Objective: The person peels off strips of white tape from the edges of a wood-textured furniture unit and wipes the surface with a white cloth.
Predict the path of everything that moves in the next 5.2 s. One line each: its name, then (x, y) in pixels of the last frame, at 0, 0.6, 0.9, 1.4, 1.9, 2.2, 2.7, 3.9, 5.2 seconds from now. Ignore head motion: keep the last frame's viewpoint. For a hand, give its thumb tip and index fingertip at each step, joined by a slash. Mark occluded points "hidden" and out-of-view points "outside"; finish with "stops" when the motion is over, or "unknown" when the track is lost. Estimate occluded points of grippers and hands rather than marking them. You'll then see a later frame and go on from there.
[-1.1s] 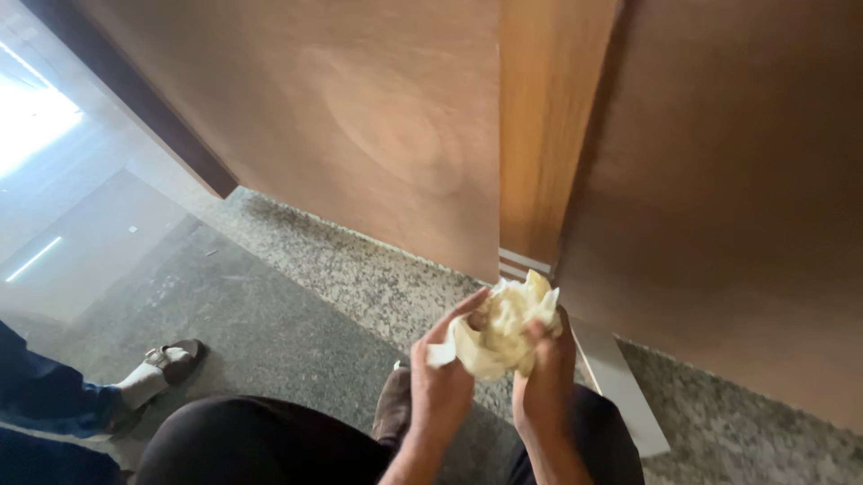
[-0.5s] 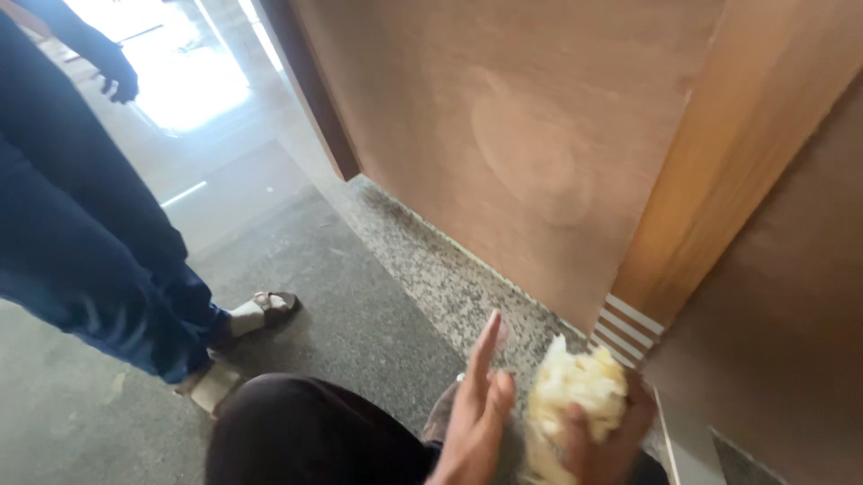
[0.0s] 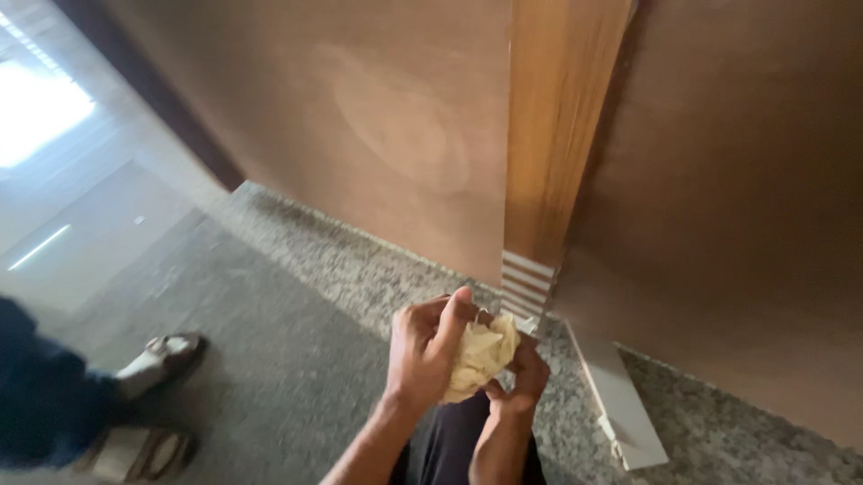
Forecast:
crumpled wad of cream tape: (479, 357) (464, 304) (495, 312) (481, 304) (483, 313) (485, 309) hidden (475, 307) (466, 341)
white tape strip: (527, 263) (527, 263) (527, 263) (527, 263) (526, 259) (526, 257) (496, 281) hidden hidden
white tape strip: (526, 278) (526, 278) (526, 278) (526, 278) (526, 278) (526, 278) (526, 278) (529, 265) (504, 346)
left hand: (461, 290)/(470, 318) (480, 258)/(468, 219) (511, 258)/(505, 234) (496, 255)/(505, 238) (500, 267)/(504, 243) (494, 268)/(496, 257) (516, 285)/(500, 238) (493, 274)/(488, 273) (508, 305)/(516, 297)
right hand: (524, 356)/(504, 318) (611, 197)/(624, 179) (614, 275)/(622, 254) (571, 257)/(566, 247) (571, 258)/(570, 254) (569, 254)/(564, 248) (504, 319)/(499, 319) (563, 269)/(557, 271) (497, 349)/(492, 349)

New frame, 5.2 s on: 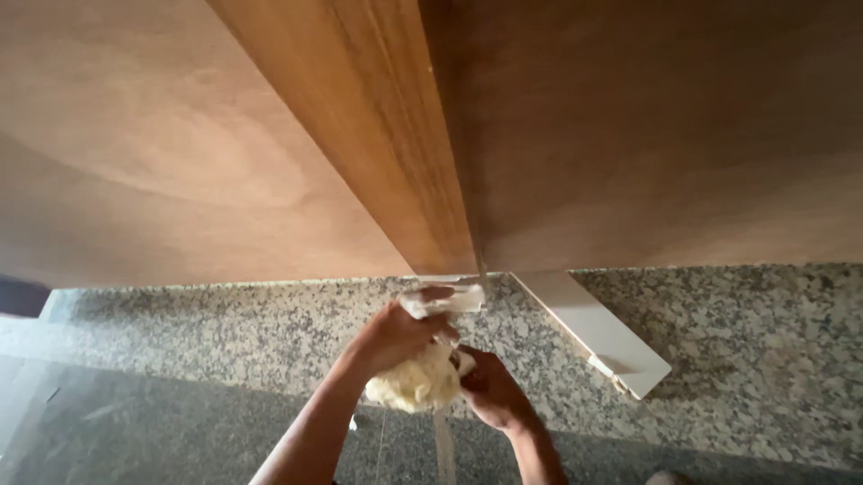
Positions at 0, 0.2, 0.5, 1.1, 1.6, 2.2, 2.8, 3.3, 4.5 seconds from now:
crumpled wad of cream tape: (415, 381) (379, 342) (399, 385) (390, 344) (390, 347) (379, 373) (349, 325) (393, 391) (381, 354)
white tape strip: (462, 360) (505, 303) (449, 328) hidden hidden hidden hidden hidden hidden
left hand: (444, 311)/(450, 292) (390, 294)/(400, 281) (422, 336)/(437, 317) (391, 292)/(390, 284) (390, 294)/(390, 282) (413, 314)/(408, 285) (322, 270)/(330, 261) (442, 343)/(432, 292) (387, 292)/(396, 291)
right hand: (457, 366)/(451, 367) (500, 320)/(488, 320) (450, 344)/(440, 338) (481, 286)/(482, 285) (458, 290)/(458, 287) (433, 330)/(430, 320) (494, 257)/(493, 252) (497, 256)/(491, 253) (514, 296)/(513, 285)

